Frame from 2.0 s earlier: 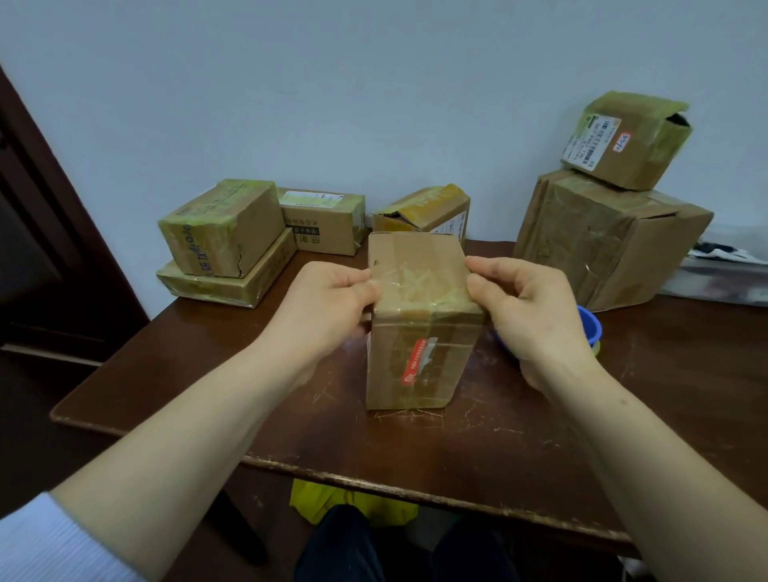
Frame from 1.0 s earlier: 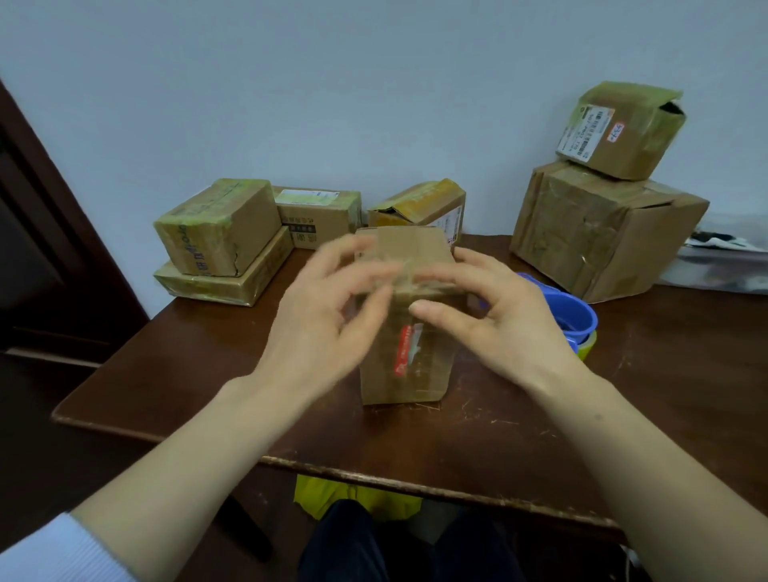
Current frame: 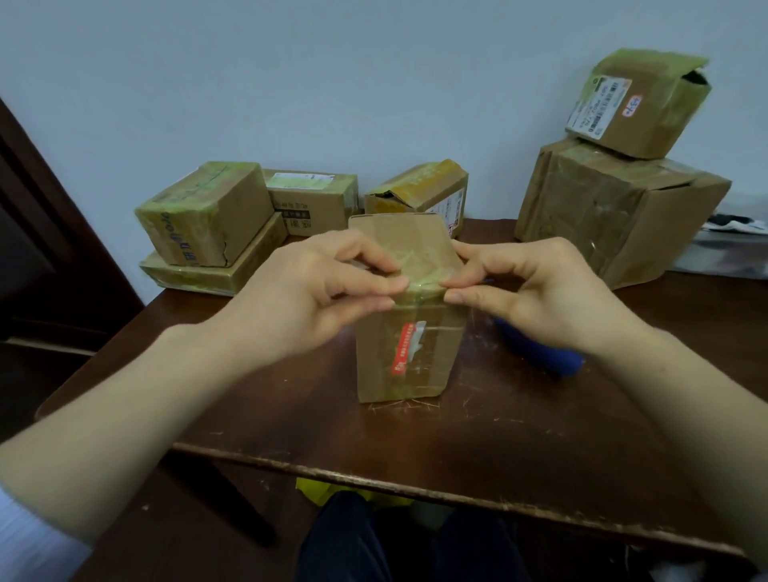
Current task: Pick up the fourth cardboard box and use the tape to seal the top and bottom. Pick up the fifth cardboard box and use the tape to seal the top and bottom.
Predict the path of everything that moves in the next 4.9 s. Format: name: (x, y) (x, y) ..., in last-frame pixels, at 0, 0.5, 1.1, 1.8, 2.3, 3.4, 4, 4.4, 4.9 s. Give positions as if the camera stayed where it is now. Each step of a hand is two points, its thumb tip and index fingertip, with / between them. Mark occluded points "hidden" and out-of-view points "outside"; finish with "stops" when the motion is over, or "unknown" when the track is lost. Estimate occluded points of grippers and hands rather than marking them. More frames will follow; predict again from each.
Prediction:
cardboard box with red sticker and white label: (408, 310) (407, 309) (399, 338) (397, 340) (405, 340) (317, 123) (301, 147) stops
cardboard box with yellow tape: (420, 194) (420, 194) (420, 194) (420, 194) (420, 194) (420, 194) (420, 194) (393, 147) (393, 199)
left hand: (393, 298)/(409, 282) (377, 297)/(385, 262) (307, 300)/(311, 310) (366, 355)/(369, 287) (387, 355)/(381, 290) (251, 165)/(237, 136) (285, 165)/(283, 146) (439, 214)/(387, 158) (424, 267)/(379, 210)
right hand: (441, 303)/(438, 292) (463, 300)/(458, 265) (356, 337)/(337, 263) (434, 356)/(429, 300) (445, 362)/(446, 293) (314, 115)/(343, 59) (342, 128)/(351, 96) (442, 174)/(428, 165) (403, 213)/(415, 207)

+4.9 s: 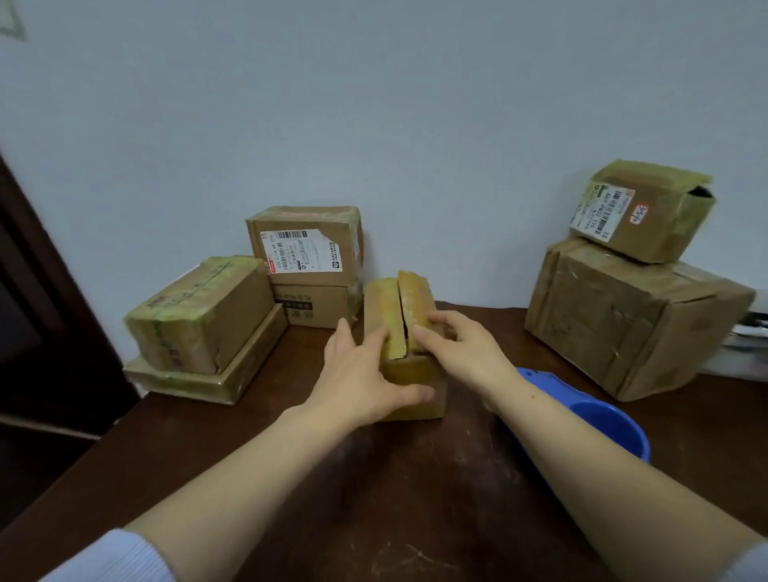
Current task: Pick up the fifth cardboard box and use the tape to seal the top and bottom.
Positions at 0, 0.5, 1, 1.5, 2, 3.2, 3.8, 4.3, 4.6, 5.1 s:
cardboard box with yellow tape: (404, 346) (390, 405) (424, 462) stops
blue tape dispenser: (586, 420) (586, 420) (586, 420) (567, 436) (642, 360) (557, 353) (597, 401) (569, 383) (560, 389) (558, 391)
left hand: (436, 388)/(385, 316) (357, 413)/(357, 342) (448, 490)/(442, 366) (461, 475)/(447, 371) (436, 332)/(450, 347) (413, 330)/(417, 325) (313, 346)/(310, 350) (317, 364)/(304, 377) (317, 376)/(304, 391) (328, 395)/(320, 412)
right hand: (411, 323)/(423, 311) (416, 455)/(418, 343) (536, 390)/(522, 364) (524, 442)/(583, 450) (663, 316)/(641, 347) (552, 330)/(546, 347) (569, 411)/(588, 390) (514, 381)/(561, 377) (505, 380)/(554, 380) (499, 382)/(550, 382)

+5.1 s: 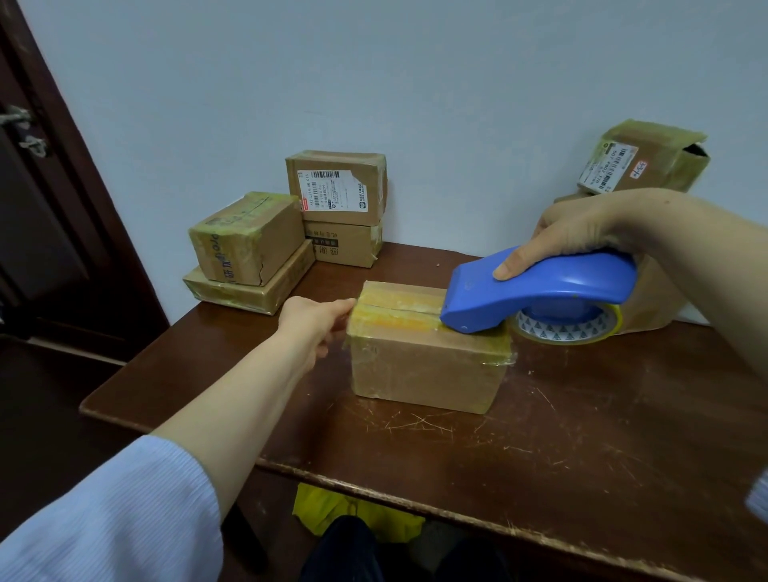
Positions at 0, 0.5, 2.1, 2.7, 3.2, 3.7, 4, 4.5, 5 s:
cardboard box with yellow tape: (427, 348) (427, 348) (421, 338) (417, 339) (417, 338) (420, 335) stops
blue tape dispenser: (542, 293) (542, 295) (596, 383) (606, 390) (604, 390) (658, 438) (595, 416) (541, 384) (544, 373)
left hand: (357, 300)/(349, 315) (341, 280)/(346, 288) (476, 286)/(460, 260) (501, 320)/(472, 276) (505, 321)/(475, 278) (503, 321)/(480, 278) (500, 330)/(475, 274) (497, 324)/(477, 290) (497, 318)/(478, 286)
right hand: (497, 276)/(537, 284) (501, 279)/(535, 286) (613, 410)/(535, 326) (635, 429)/(559, 328) (627, 419)/(543, 325) (669, 480)/(577, 388) (571, 432)/(514, 371) (513, 394)/(509, 377) (512, 376)/(525, 381)

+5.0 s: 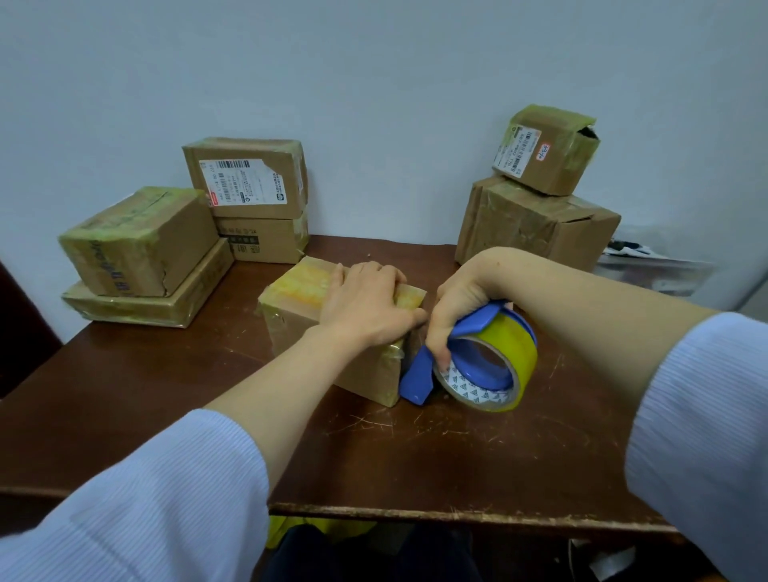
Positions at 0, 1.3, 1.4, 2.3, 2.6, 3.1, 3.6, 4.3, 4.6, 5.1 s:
cardboard box with yellow tape: (344, 330) (344, 330) (344, 331) (335, 324) (336, 325) (335, 326) (336, 325) (336, 327) (333, 321) (328, 316)
blue tape dispenser: (473, 355) (477, 316) stops
left hand: (425, 307)/(405, 276) (327, 278)/(273, 286) (313, 277)/(270, 283) (261, 275)/(253, 289) (279, 275)/(250, 263) (276, 286)/(257, 284) (273, 281)/(252, 282) (293, 273)/(263, 282) (291, 267)/(278, 229) (304, 326)/(296, 289)
right hand: (442, 363)/(455, 367) (356, 276)/(398, 283) (375, 277)/(403, 291) (405, 278)/(410, 307) (382, 277)/(394, 264) (382, 284)/(391, 285) (381, 283)/(394, 277) (370, 267)/(393, 286) (353, 262)/(369, 234) (351, 315)/(363, 283)

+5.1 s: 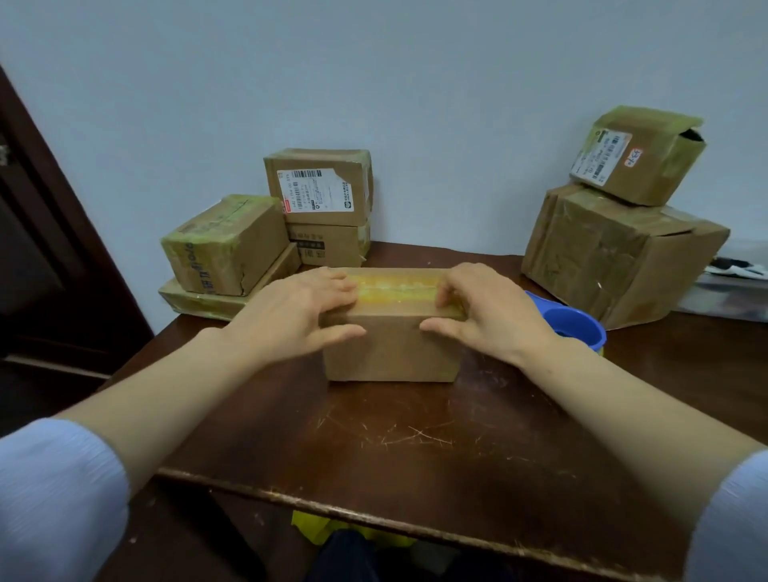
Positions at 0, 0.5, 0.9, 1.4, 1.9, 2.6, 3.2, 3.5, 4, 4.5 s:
cardboard box with yellow tape: (392, 325) (390, 323) (388, 324) (388, 327) (394, 334) (374, 344) (380, 347) stops
blue tape dispenser: (569, 328) (569, 328) (569, 328) (569, 328) (569, 328) (548, 339) (579, 304) (581, 297) (583, 296) (565, 282)
left hand: (371, 334)/(362, 296) (376, 331)/(365, 276) (377, 333)/(368, 269) (337, 284)/(314, 281) (374, 295)/(325, 244) (432, 339)/(403, 271) (430, 246)/(449, 267) (468, 212)/(498, 258) (494, 208)/(496, 246) (442, 245)/(457, 237)
right hand: (416, 326)/(429, 294) (392, 336)/(403, 270) (390, 336)/(403, 278) (443, 277)/(432, 293) (468, 254)/(464, 294) (512, 334)/(548, 344) (587, 276)/(575, 288) (588, 269)/(597, 288) (589, 267)/(586, 284) (560, 236)/(533, 275)

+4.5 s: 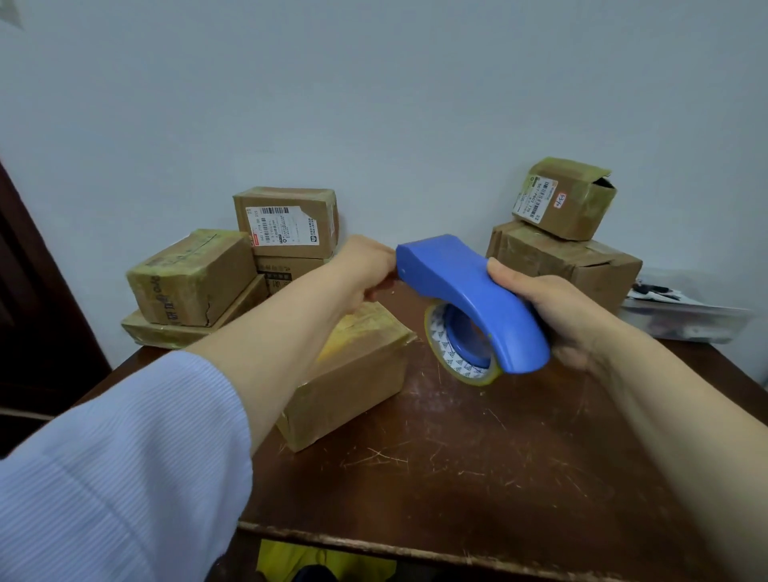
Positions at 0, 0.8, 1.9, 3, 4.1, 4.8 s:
cardboard box with yellow tape: (342, 373) (342, 373) (333, 371) (342, 369) (335, 371) (348, 400)
blue tape dispenser: (469, 306) (466, 345) (456, 353) (477, 421) (486, 355) (492, 350)
left hand: (393, 276)/(405, 269) (370, 269)/(366, 278) (390, 319)/(381, 308) (392, 357)/(379, 289) (409, 344)/(370, 283) (352, 306)/(320, 333)
right hand: (482, 268)/(468, 301) (463, 308)/(465, 348) (460, 325)/(455, 355) (466, 458)/(465, 356) (457, 376)/(463, 325) (369, 296)/(389, 316)

